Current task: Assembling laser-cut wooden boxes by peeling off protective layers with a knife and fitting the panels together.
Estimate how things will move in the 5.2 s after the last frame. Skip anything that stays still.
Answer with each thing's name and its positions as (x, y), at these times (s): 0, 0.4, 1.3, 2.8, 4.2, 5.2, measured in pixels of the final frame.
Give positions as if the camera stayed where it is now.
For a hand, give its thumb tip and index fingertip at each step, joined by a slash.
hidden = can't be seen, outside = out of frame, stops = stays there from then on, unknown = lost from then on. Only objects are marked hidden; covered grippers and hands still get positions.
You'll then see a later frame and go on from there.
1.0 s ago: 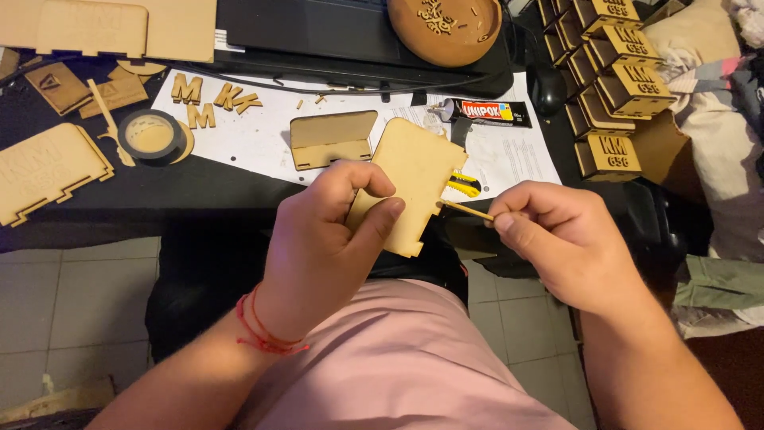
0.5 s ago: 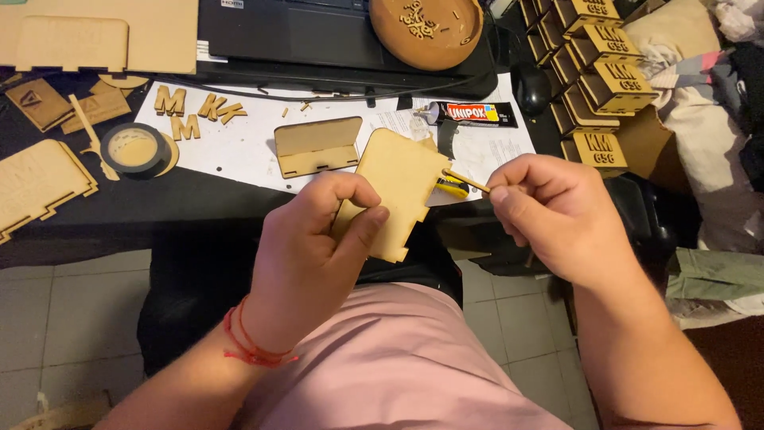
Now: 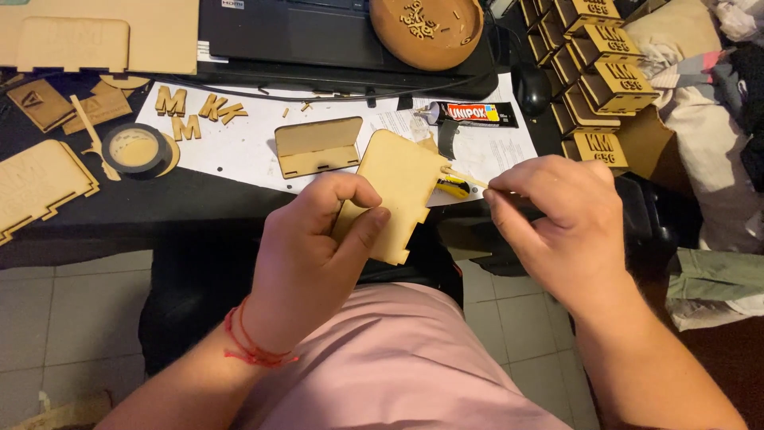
notched wooden panel: (392, 195) (392, 196) (392, 191) (396, 174) (399, 174) (296, 142)
thin wooden stick: (483, 185) (490, 183) (501, 192) (459, 234) (487, 196) (435, 127)
left hand: (377, 216)/(371, 212) (377, 217)/(370, 212) (375, 211)/(369, 210) (381, 192)/(377, 184) (383, 193)/(378, 188) (283, 160)/(270, 151)
right hand: (495, 189)/(497, 195) (498, 189)/(502, 189) (507, 196)/(512, 201) (468, 238)/(467, 236) (501, 205)/(497, 209) (442, 133)/(441, 136)

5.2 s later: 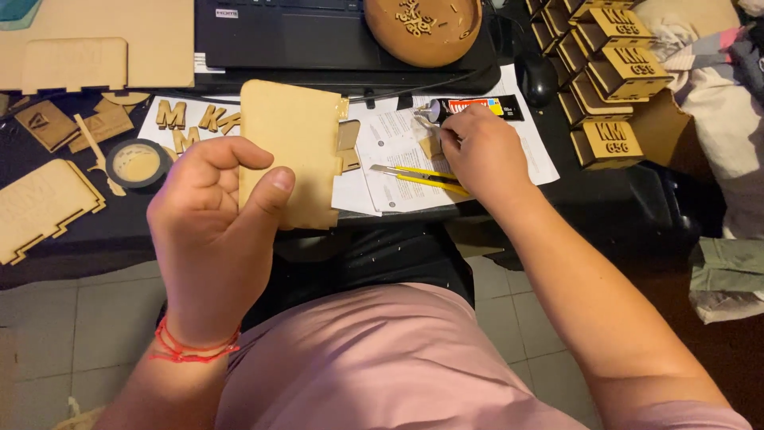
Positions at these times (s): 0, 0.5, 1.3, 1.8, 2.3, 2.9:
notched wooden panel: (292, 154) (291, 158) (344, 181) (365, 157) stops
thin wooden stick: (438, 127) (436, 132) (534, 67) (456, 219) (457, 218) (445, 234)
left hand: (280, 173)/(267, 164) (278, 178)/(266, 168) (329, 193)/(330, 187) (349, 178)/(349, 163) stops
right hand: (445, 133)/(445, 135) (448, 134)/(446, 142) (538, 74)/(535, 90) (475, 218)/(475, 216) (469, 218)/(470, 219) (457, 233)/(455, 231)

